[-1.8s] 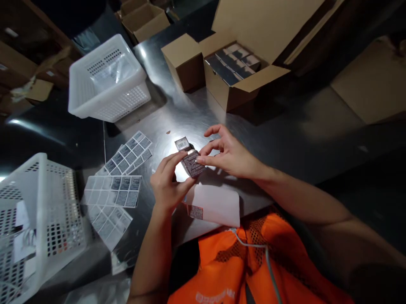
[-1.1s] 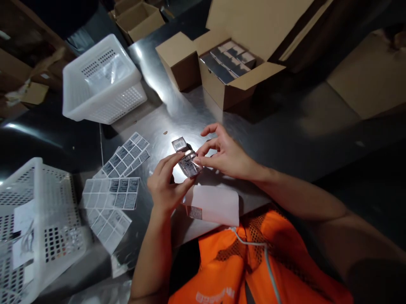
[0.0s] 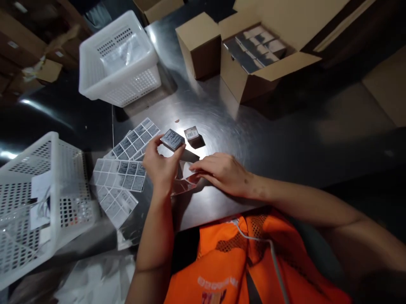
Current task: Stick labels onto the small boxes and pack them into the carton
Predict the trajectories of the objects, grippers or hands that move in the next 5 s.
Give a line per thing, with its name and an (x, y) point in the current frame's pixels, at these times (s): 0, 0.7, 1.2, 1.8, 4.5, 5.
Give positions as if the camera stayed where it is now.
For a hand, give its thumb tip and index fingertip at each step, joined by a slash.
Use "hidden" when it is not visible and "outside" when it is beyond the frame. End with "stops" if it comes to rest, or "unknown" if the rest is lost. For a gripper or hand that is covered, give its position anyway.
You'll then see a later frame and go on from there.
small dark product box: (172, 142) (190, 145) (208, 155) (209, 155) hidden hidden
white label backing sheet: (189, 179) (216, 195) (224, 215) (225, 215) (206, 180) (206, 173)
dark printed label: hidden (220, 140) (210, 157) (210, 157) hidden hidden
left hand: (181, 145)/(163, 136) (194, 156)/(178, 138) (206, 165)/(195, 145) (206, 166)/(196, 145) (170, 144)/(167, 133) (172, 144)/(171, 135)
right hand: (196, 175)/(190, 171) (229, 137)/(229, 130) (217, 150)/(227, 120) (216, 150)/(229, 121) (298, 48)/(290, 44) (309, 37)/(290, 25)

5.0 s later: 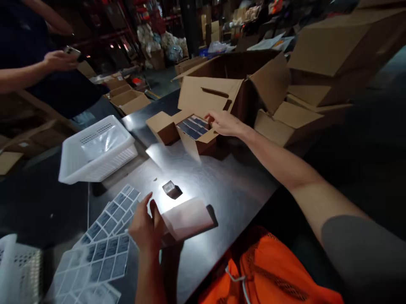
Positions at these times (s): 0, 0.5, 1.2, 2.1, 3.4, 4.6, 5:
small dark product box: (170, 188) (170, 188) (170, 188) (173, 193) (174, 198) (161, 200) (147, 195)
white label backing sheet: (187, 220) (182, 216) (172, 219) (181, 222) (199, 223) (189, 283) (190, 207)
left hand: (153, 202)/(151, 195) (144, 205)/(144, 195) (134, 203)/(139, 199) (144, 201)/(148, 199) (174, 203)/(162, 193) (163, 200)/(163, 192) (153, 199)/(132, 197)

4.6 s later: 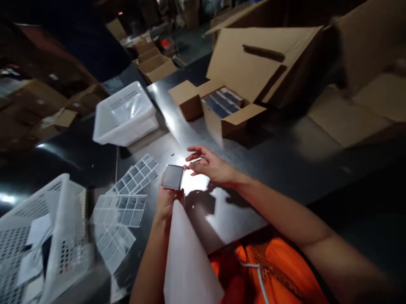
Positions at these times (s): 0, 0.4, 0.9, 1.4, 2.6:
small dark product box: (173, 177) (159, 171) (157, 170) (156, 172) (180, 177)
white label backing sheet: (187, 260) (200, 192) (176, 201) (173, 199) (205, 216)
left hand: (174, 180)/(175, 171) (165, 175)/(146, 169) (164, 174)/(149, 170) (163, 172)/(150, 172) (185, 183)/(173, 170)
right hand: (181, 167)/(185, 153) (192, 171)/(189, 163) (183, 200)/(174, 192) unknown

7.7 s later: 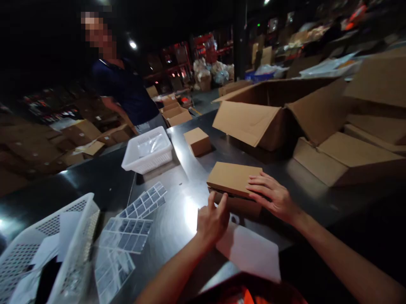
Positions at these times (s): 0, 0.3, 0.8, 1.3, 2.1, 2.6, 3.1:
white label backing sheet: (249, 251) (239, 244) (239, 240) (238, 237) (239, 244) (241, 244) (234, 242)
small brown lidded carton: (235, 187) (229, 183) (231, 181) (231, 180) (232, 179) (231, 186) (231, 187)
right hand: (247, 191)/(242, 188) (245, 196)/(241, 189) (254, 197)/(248, 192) (256, 197)/(247, 191) (258, 201)/(252, 193) (208, 181)/(203, 179) (208, 185)/(199, 173)

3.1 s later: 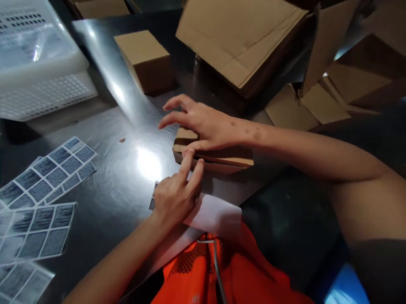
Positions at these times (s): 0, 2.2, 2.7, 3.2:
white label backing sheet: (213, 215) (204, 212) (189, 218) (190, 221)
small brown lidded carton: (213, 150) (345, 76) (344, 72) (344, 72)
small brown lidded carton: (145, 61) (145, 61) (145, 61) (162, 100)
left hand: (192, 179)/(199, 161) (188, 172)/(190, 170) (188, 177)/(190, 164) (189, 180)/(187, 169)
right hand: (180, 151)/(161, 130) (336, 79)/(355, 50) (144, 59)/(158, 20) (119, 71)/(144, 72)

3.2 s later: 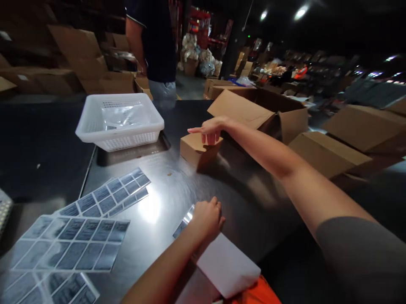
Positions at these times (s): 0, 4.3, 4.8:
white label backing sheet: (225, 263) (200, 202) (186, 164)
small brown lidded carton: (200, 150) (221, 158) (228, 94)
block of small product boxes: hidden (211, 181) (212, 164)
left hand: (224, 218)/(219, 208) (203, 176)/(193, 168) (198, 123)/(186, 121)
right hand: (189, 134)/(197, 135) (231, 176)/(233, 151) (237, 115)/(240, 97)

